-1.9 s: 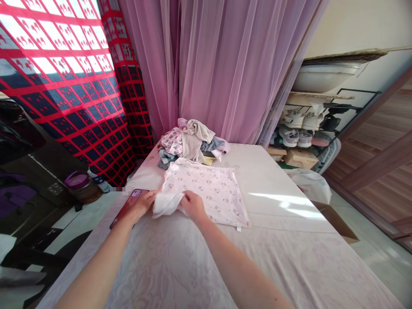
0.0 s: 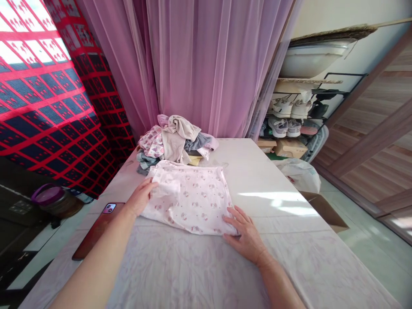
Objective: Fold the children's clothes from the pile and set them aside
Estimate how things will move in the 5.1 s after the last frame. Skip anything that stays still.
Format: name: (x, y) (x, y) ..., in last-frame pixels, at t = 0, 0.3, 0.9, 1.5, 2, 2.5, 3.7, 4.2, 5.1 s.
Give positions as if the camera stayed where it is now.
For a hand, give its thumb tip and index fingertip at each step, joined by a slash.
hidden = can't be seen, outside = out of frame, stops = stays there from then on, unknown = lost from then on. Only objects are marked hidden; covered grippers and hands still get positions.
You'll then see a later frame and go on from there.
pale pink patterned child's shirt: (190, 197) (186, 200) (185, 187) (186, 188) (184, 192) (186, 205) stops
left hand: (160, 185)/(162, 182) (123, 205)/(132, 196) (140, 160)/(140, 158) (147, 200)/(143, 200) (137, 196)/(136, 197) (143, 212)/(140, 200) (173, 210)/(172, 214) (187, 227)/(189, 212) (155, 235)/(159, 216)
right hand: (228, 233)/(223, 221) (232, 236)/(226, 226) (228, 194)/(225, 195) (227, 195)/(227, 187) (231, 198)/(230, 187) (235, 215)/(235, 203) (235, 212)/(235, 215) (202, 231)/(198, 217) (221, 233)/(217, 216)

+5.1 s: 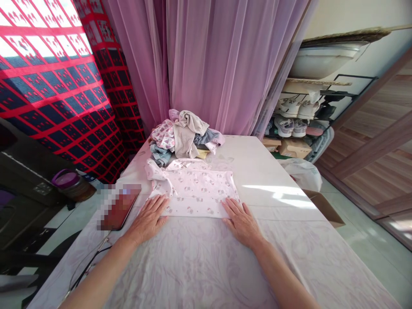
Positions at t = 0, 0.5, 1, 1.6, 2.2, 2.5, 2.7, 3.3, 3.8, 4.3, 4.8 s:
left hand: (166, 216)/(169, 200) (147, 193)/(149, 188) (153, 170)/(151, 171) (201, 193)/(207, 179) (156, 200)/(159, 196) (150, 201)/(154, 197) (150, 205)/(154, 201) (150, 207)/(154, 204) (148, 209)/(153, 206) (148, 208)/(151, 211) (148, 211)/(154, 209)
right hand: (225, 217)/(221, 203) (225, 216)/(222, 204) (225, 217)/(222, 205) (229, 213)/(225, 204) (214, 188)/(211, 187) (219, 188)/(220, 192) (224, 193)/(223, 198) (175, 190)/(174, 188) (177, 188)/(175, 188) (179, 185)/(176, 187) (179, 186)/(179, 185)

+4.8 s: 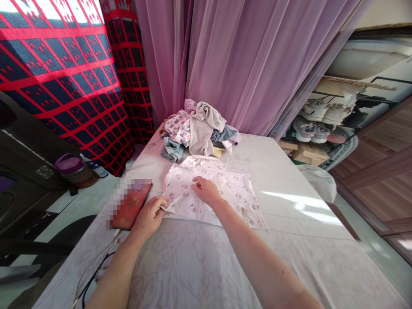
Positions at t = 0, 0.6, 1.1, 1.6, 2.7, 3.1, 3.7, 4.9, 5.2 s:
left hand: (160, 209)/(166, 208) (162, 206)/(165, 200) (158, 208)/(162, 208) (157, 212)/(163, 212) (187, 196)/(183, 195) (179, 220)/(188, 222) (178, 209)/(181, 204) (184, 214)/(185, 198) (183, 212)/(182, 198)
right hand: (193, 185)/(192, 183) (242, 214)/(248, 220) (246, 201)/(245, 192) (246, 207)/(246, 195) (208, 197)/(202, 189) (214, 201)/(204, 197) (196, 197)/(193, 199) (188, 209)/(185, 196) (199, 206)/(195, 196)

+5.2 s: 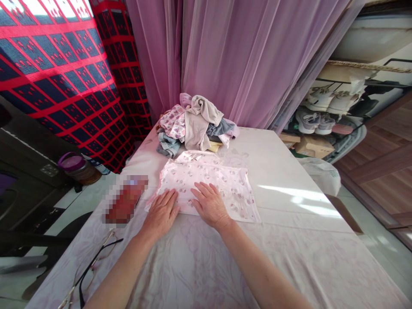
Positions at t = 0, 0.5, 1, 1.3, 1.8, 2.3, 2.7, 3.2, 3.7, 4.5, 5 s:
left hand: (177, 207)/(177, 194) (191, 198)/(195, 188) (195, 203)/(196, 187) (196, 204)/(195, 187) (203, 205)/(204, 190) (182, 204)/(181, 189) (172, 201)/(172, 187) (173, 199)/(170, 186) (182, 204)/(180, 190) (178, 213)/(178, 198) (165, 209)/(170, 202)
right hand: (193, 201)/(190, 192) (244, 203)/(245, 199) (243, 202)/(243, 204) (248, 204)/(247, 202) (214, 202)/(211, 189) (220, 209)/(222, 195) (223, 209)/(224, 195) (227, 207)/(229, 194) (222, 216)/(222, 201) (232, 217)/(231, 203) (239, 217)/(234, 211)

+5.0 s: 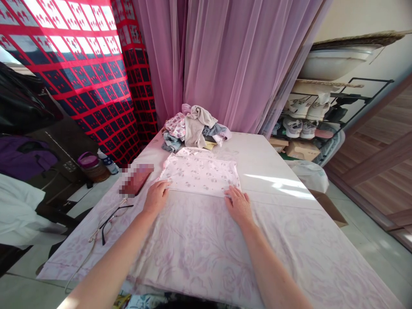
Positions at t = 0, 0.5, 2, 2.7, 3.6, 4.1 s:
left hand: (167, 189)/(171, 185) (160, 187)/(164, 186) (158, 187)/(163, 186) (158, 187)/(162, 186) (158, 187)/(161, 187) (190, 186)/(193, 181)
right hand: (228, 197)/(224, 195) (230, 198)/(225, 195) (232, 181)/(231, 183) (230, 188)/(235, 191) (234, 187)/(234, 188) (210, 179)/(211, 177)

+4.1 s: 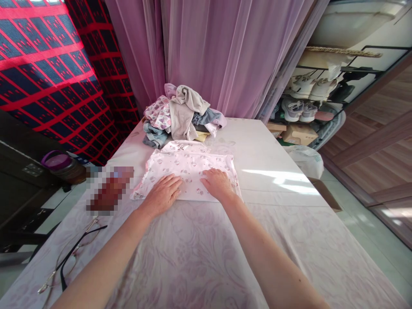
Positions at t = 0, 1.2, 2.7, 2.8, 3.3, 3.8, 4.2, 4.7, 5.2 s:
left hand: (180, 191)/(183, 183) (180, 194)/(182, 179) (142, 188)/(144, 188) (144, 189)/(143, 189) (141, 191)/(139, 194) (139, 191)/(138, 195) (141, 191)/(146, 183) (163, 193)/(163, 183) (177, 190)/(178, 181)
right hand: (203, 179)/(204, 176) (207, 193)/(209, 179) (201, 182)/(198, 174) (189, 176)/(184, 170) (175, 174)/(175, 176) (157, 194)/(154, 184) (167, 192)/(166, 180) (188, 192)/(186, 182) (190, 193)/(186, 183)

